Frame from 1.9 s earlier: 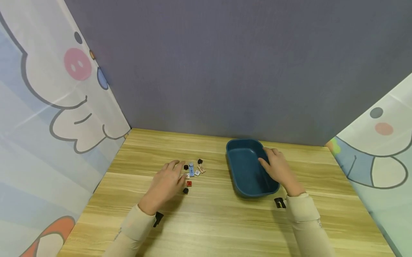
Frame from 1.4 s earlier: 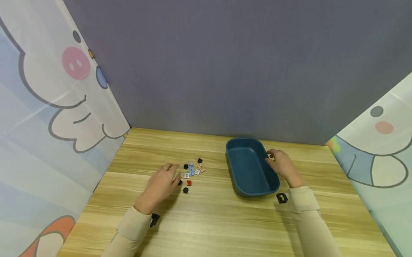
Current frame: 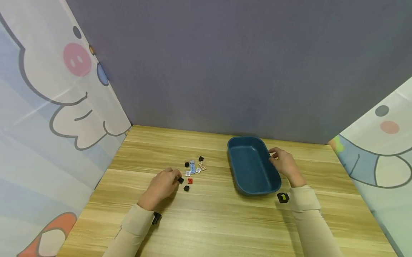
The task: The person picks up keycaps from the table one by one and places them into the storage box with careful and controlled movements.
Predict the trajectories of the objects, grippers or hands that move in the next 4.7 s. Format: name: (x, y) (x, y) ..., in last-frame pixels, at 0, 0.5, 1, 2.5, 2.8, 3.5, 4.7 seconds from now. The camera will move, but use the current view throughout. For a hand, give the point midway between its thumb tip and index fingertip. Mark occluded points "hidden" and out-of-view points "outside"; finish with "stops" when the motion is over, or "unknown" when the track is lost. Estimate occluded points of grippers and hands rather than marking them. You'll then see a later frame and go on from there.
black keycap: (181, 181) (181, 178) (196, 164) (262, 172) stops
left hand: (177, 184) (177, 182) (193, 168) (241, 175) (237, 174) (219, 168) (184, 175)

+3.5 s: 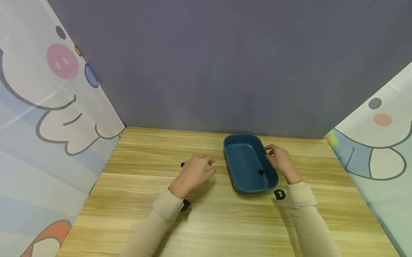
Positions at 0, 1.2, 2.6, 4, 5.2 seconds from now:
white square keycap: (184, 174) (184, 174) hidden (239, 167) (236, 178)
left hand: (215, 168) (180, 176) (187, 175) (236, 169) (212, 167)

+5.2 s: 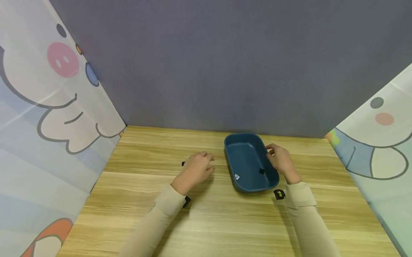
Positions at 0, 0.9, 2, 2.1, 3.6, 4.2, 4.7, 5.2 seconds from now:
long blue keycap: (190, 168) (190, 168) (190, 167) (190, 167) (210, 161) (233, 160) (239, 168) (239, 168)
left hand: (213, 166) (185, 171) (188, 172) (188, 172) (207, 164) (232, 163) (233, 163) (215, 160)

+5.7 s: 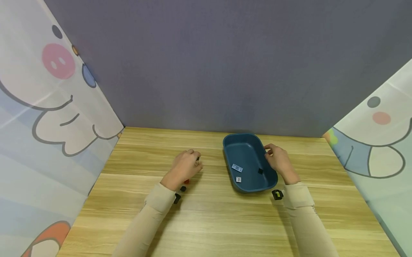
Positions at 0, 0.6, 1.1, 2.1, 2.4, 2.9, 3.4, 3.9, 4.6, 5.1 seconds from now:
white square keycap: (195, 170) (195, 170) (197, 169) (202, 166) (212, 163) (230, 164) (235, 167) (250, 176) stops
left hand: (200, 163) (190, 174) unknown

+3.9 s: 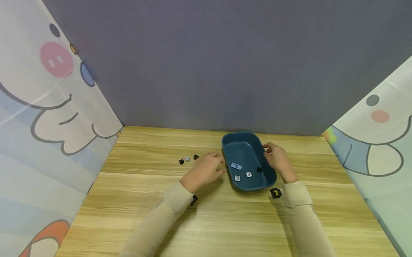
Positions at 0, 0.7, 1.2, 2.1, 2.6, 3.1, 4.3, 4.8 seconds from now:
black keycap: hidden hidden hidden (182, 188) (181, 187) (182, 181) (234, 165) (239, 172)
left hand: (224, 169) (196, 174) (181, 185) (179, 196) (177, 196) (179, 189) (233, 168) (232, 169)

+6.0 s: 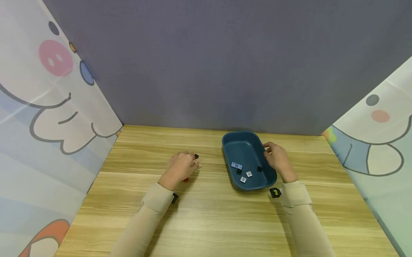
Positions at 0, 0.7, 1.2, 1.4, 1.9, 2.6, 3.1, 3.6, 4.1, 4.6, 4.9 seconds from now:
long peach keycap: (198, 164) (198, 164) (198, 163) (199, 161) (208, 158) (230, 161) (239, 176) stops
left hand: (193, 167) (195, 168) (194, 168) (195, 167) (205, 163) (227, 165) (234, 167) (224, 166) (203, 168) (182, 175) (181, 181)

